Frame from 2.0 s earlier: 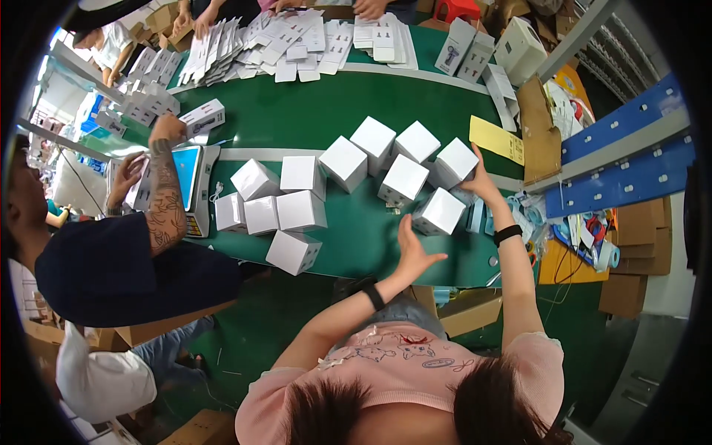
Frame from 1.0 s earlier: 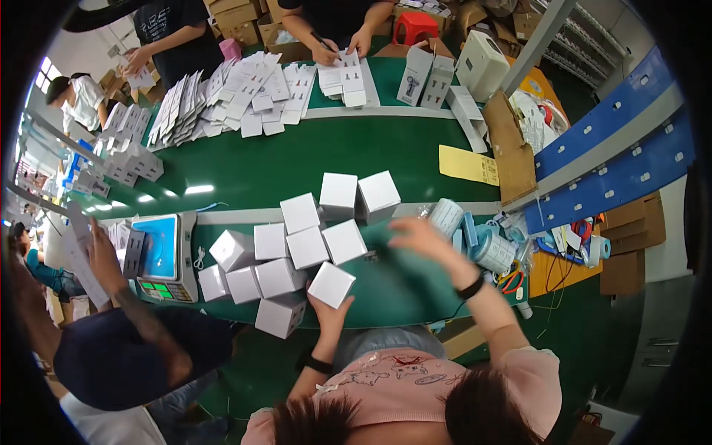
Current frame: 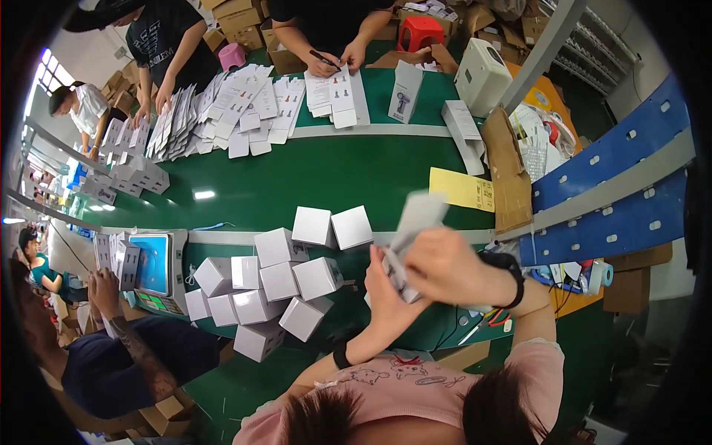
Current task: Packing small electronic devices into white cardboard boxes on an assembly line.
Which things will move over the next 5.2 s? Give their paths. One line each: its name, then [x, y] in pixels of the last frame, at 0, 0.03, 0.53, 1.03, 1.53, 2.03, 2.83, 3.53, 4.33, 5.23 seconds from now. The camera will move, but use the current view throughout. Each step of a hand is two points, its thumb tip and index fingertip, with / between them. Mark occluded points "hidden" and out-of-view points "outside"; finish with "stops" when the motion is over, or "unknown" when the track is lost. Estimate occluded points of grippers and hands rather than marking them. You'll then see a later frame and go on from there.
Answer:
white box with printed sides: [405, 261] [405, 263] [381, 307] [359, 319] [369, 326] [364, 330] [366, 329] [365, 331] [367, 334] [366, 338]
white box with printed sides: [405, 91] [405, 91] [407, 97] [455, 165] [394, 276] [391, 283] stops
left hand: [426, 296]/[378, 252] [429, 296]/[380, 253] [389, 331]/[360, 298] [368, 336]/[342, 300] [374, 341]/[350, 311] [362, 333]/[355, 313] [372, 335]/[353, 311] [369, 339]/[347, 307] [366, 339]/[361, 323] [362, 346]/[367, 332]
right hand: [419, 253]/[424, 242] [412, 270]/[416, 260] [403, 101]/[421, 80] [446, 189]/[466, 144] [388, 293]/[413, 267] [375, 343]/[375, 333] [376, 345]/[382, 330] [378, 345]/[378, 334] [372, 342]/[372, 334] [380, 348]/[376, 333]

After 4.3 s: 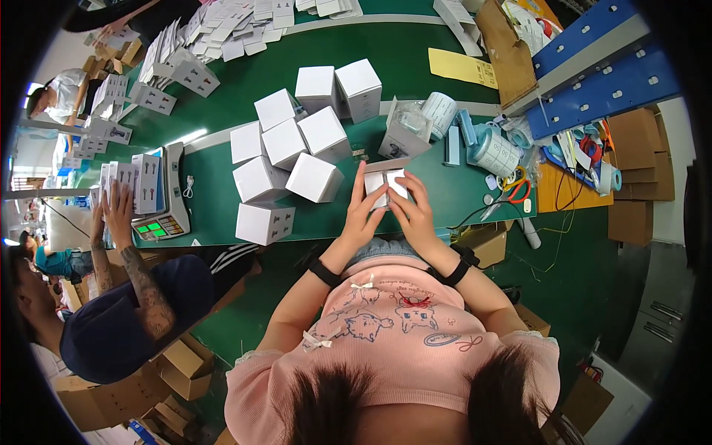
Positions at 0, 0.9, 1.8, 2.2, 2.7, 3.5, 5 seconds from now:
closed white box: [314, 178] [314, 178] [314, 178] [314, 178] [277, 195] [223, 193] [223, 193]
closed white box: [264, 224] [264, 224] [264, 224] [264, 224] [249, 223] [204, 217] [204, 217]
closed white box: [260, 180] [260, 180] [260, 180] [260, 180] [243, 183] [200, 182] [200, 182]
white box with printed sides: [385, 186] [385, 189] [388, 189] [379, 186] [318, 194] [261, 198] [261, 198]
white box with printed sides: [405, 130] [405, 130] [405, 130] [405, 130] [405, 130] [405, 130] [358, 192]
left hand: [383, 204]/[377, 177] [380, 212]/[384, 190] [391, 214]/[393, 198] [345, 222]/[322, 203] [272, 229]/[228, 232] [341, 203]/[324, 187] [370, 207]/[337, 185]
right hand: [391, 205]/[389, 193] [400, 210]/[394, 187] [409, 209]/[407, 189] [373, 210]/[384, 169] [323, 211]/[332, 173] [366, 44]/[347, 26] [322, 67]/[288, 48]

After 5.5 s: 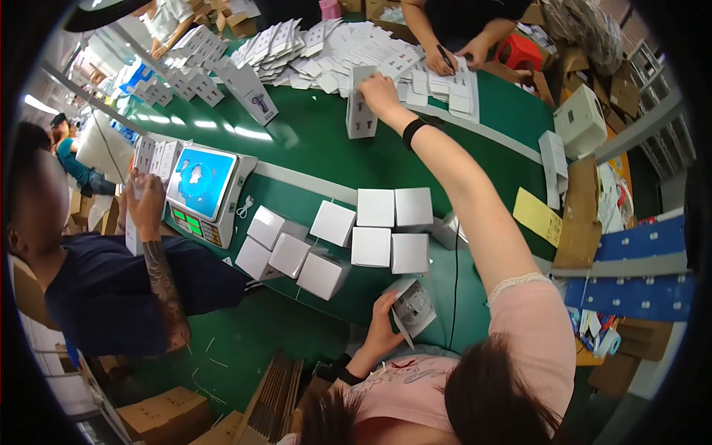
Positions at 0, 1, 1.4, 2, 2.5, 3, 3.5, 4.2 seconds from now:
white box with printed sides: [362, 106] [487, 326] [489, 328] [493, 334] [491, 336] stops
left hand: [412, 326]/[394, 296] [458, 320]/[453, 281] [456, 329]/[468, 306] [461, 327]/[477, 317] [461, 333]/[478, 321] [459, 333]/[476, 322] [460, 333]/[476, 326] [458, 336]/[466, 329]
right hand: [364, 96]/[363, 93] [491, 322]/[495, 312] [481, 324]/[488, 310] [478, 333]/[494, 313] [471, 336]/[478, 324] [477, 339]/[479, 334] stops

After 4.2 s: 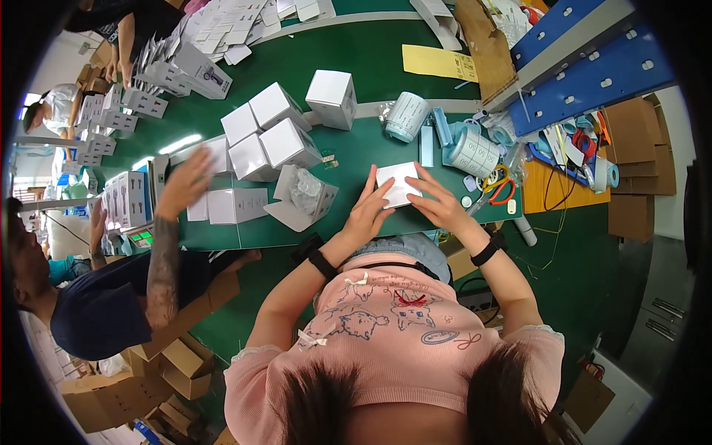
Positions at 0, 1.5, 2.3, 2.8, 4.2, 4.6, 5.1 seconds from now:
white box with printed sides: [303, 197] [342, 229] [323, 216] [325, 226] [260, 211] stops
white box with printed sides: [398, 185] [327, 149] stops
white box with printed sides: [202, 71] [202, 71] [202, 71] [202, 71] [312, 2] [387, 133] [382, 147]
left hand: [391, 208]/[392, 196] [311, 207]/[307, 193] [327, 224]/[310, 209] [333, 229]/[312, 209] [138, 187]/[111, 168] [192, 50]/[168, 55] [164, 55]/[166, 55]
right hand: [415, 206]/[409, 199] [349, 204]/[341, 197] [344, 235]/[337, 224] [344, 232]/[343, 208] outside [402, 147]/[413, 97] [395, 64]/[383, 28]

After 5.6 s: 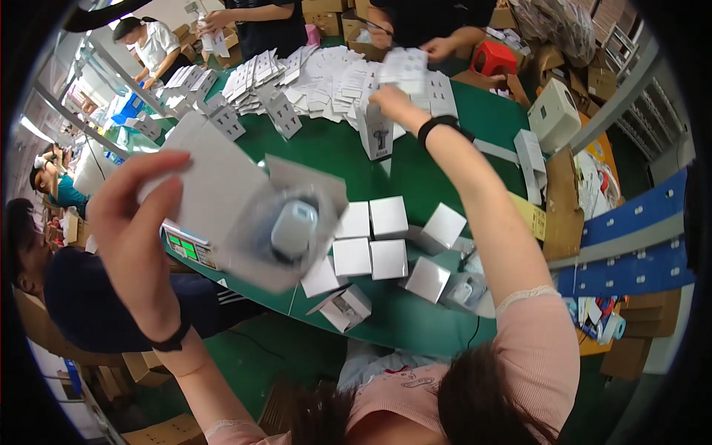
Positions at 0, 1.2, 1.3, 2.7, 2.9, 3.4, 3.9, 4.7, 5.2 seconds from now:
white box with printed sides: [250, 206] [426, 328] [426, 328] [431, 327] [434, 325] [440, 328] [434, 331] stops
white box with printed sides: [375, 128] [503, 335] [503, 335] [504, 345] stops
left hand: [174, 191]/[181, 158] [419, 338]/[397, 316] [423, 342]/[396, 320] [426, 329]/[433, 309] [427, 329]/[422, 304] [427, 342]/[429, 323] [428, 337]/[435, 322] [427, 337]/[437, 324] [423, 338]/[435, 328]
right hand: [382, 105]/[369, 100] [525, 336]/[522, 332] [524, 339]/[521, 334] [439, 340]/[439, 327] [431, 335]/[434, 321] [429, 327]/[449, 309] [439, 344]/[438, 330] [442, 339]/[442, 332] [436, 343]/[438, 332]

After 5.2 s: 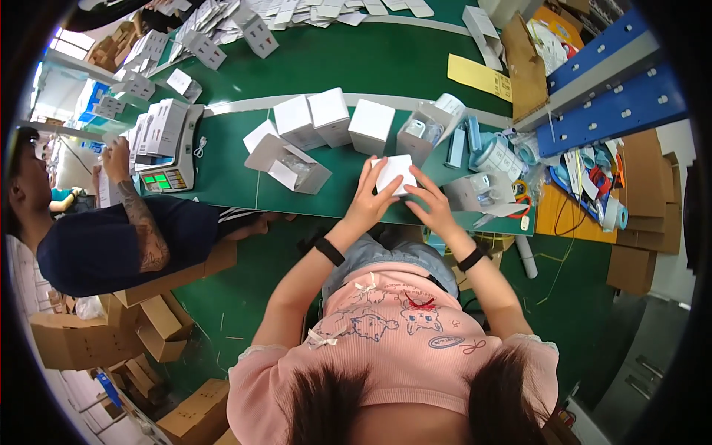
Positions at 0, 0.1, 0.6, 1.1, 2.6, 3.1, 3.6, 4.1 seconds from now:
white box with printed sides: [394, 176] [384, 197] [226, 171] [230, 158] stops
white box with printed sides: [479, 194] [479, 194] [479, 194] [463, 201] [392, 189] stops
left hand: [392, 201]/[399, 183] [381, 217]/[384, 199] [227, 177]/[208, 171] [309, 211]/[293, 200] [390, 214]/[390, 189] [385, 207]/[389, 181] [380, 202]/[385, 179] [385, 210]/[391, 187]
right hand: [407, 206]/[405, 190] [413, 209]/[414, 190] [498, 226]/[528, 219] [448, 222]/[470, 188] [408, 205]/[408, 181] [399, 209]/[393, 184] [384, 207]/[402, 159] [398, 213]/[397, 186]

